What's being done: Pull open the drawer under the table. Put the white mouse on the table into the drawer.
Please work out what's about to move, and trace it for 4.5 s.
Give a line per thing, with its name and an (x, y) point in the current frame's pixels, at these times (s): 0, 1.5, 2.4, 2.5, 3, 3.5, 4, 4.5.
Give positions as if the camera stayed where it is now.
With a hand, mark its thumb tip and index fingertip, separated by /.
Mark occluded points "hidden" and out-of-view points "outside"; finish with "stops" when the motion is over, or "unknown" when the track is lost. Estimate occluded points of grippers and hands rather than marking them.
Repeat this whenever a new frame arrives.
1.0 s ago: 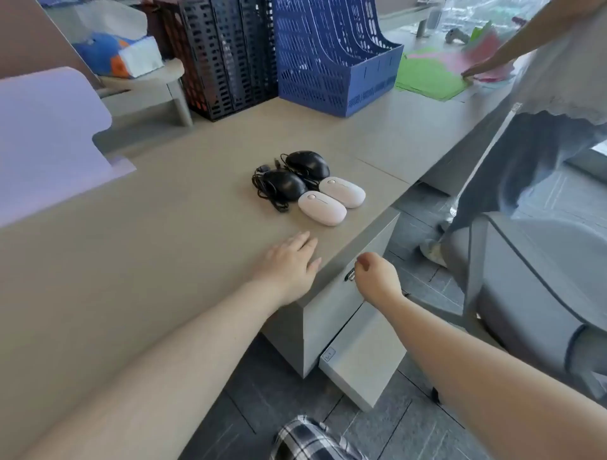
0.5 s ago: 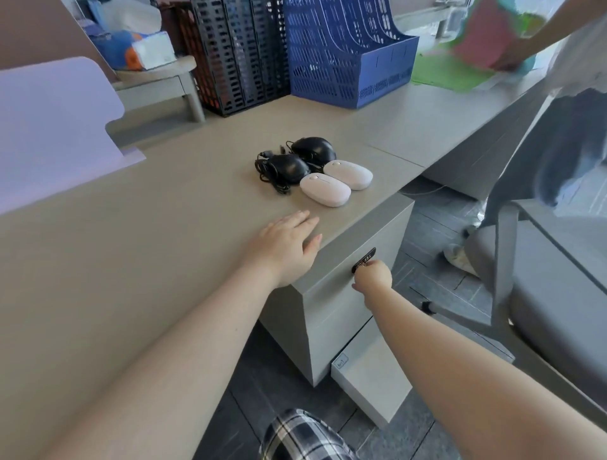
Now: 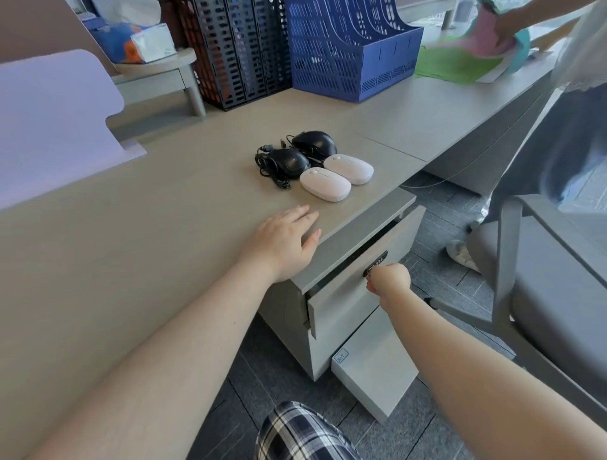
light wooden drawer: (362, 272) (424, 331) stops
white wireless mouse: (325, 184) (325, 184) (325, 184) (325, 184) (331, 187) (412, 243) (386, 301) (382, 301)
white wireless mouse: (349, 169) (349, 169) (349, 169) (349, 169) (347, 168) (438, 231) (397, 273) (386, 278)
left hand: (316, 229)/(316, 209) (315, 255)/(305, 219) (326, 208)/(304, 178) (335, 203)/(305, 167) (360, 197)/(314, 162) (444, 257)/(391, 210) (398, 307)/(371, 276) (395, 316)/(362, 271)
right hand: (376, 276)/(374, 274) (479, 356)/(497, 376) (379, 221)/(387, 234) (373, 195)/(376, 202) (342, 175)/(353, 161) (433, 242)/(451, 210) (393, 287)/(405, 257) (384, 290)/(391, 266)

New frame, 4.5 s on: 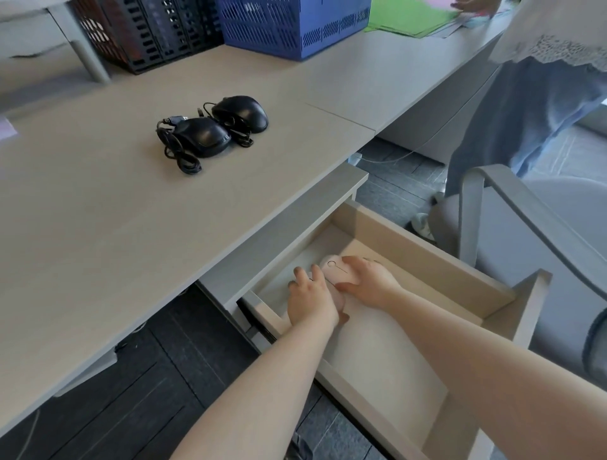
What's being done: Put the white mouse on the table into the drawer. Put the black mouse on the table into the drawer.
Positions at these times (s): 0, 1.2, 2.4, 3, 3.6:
white wireless mouse: (335, 297) (317, 296) stops
black wired mouse: (199, 137) (199, 137) (256, 180) (397, 308) (392, 339)
black wired mouse: (241, 114) (241, 114) (280, 147) (412, 276) (398, 307)
left hand: (349, 314)/(311, 264) (236, 161)/(181, 123) (287, 192)/(258, 169) (432, 331)/(394, 294) (418, 359)/(383, 326)
right hand: (337, 284)/(345, 255) (260, 136)/(277, 113) (275, 158)/(289, 148) (414, 297)/(420, 292) (400, 326)/(404, 295)

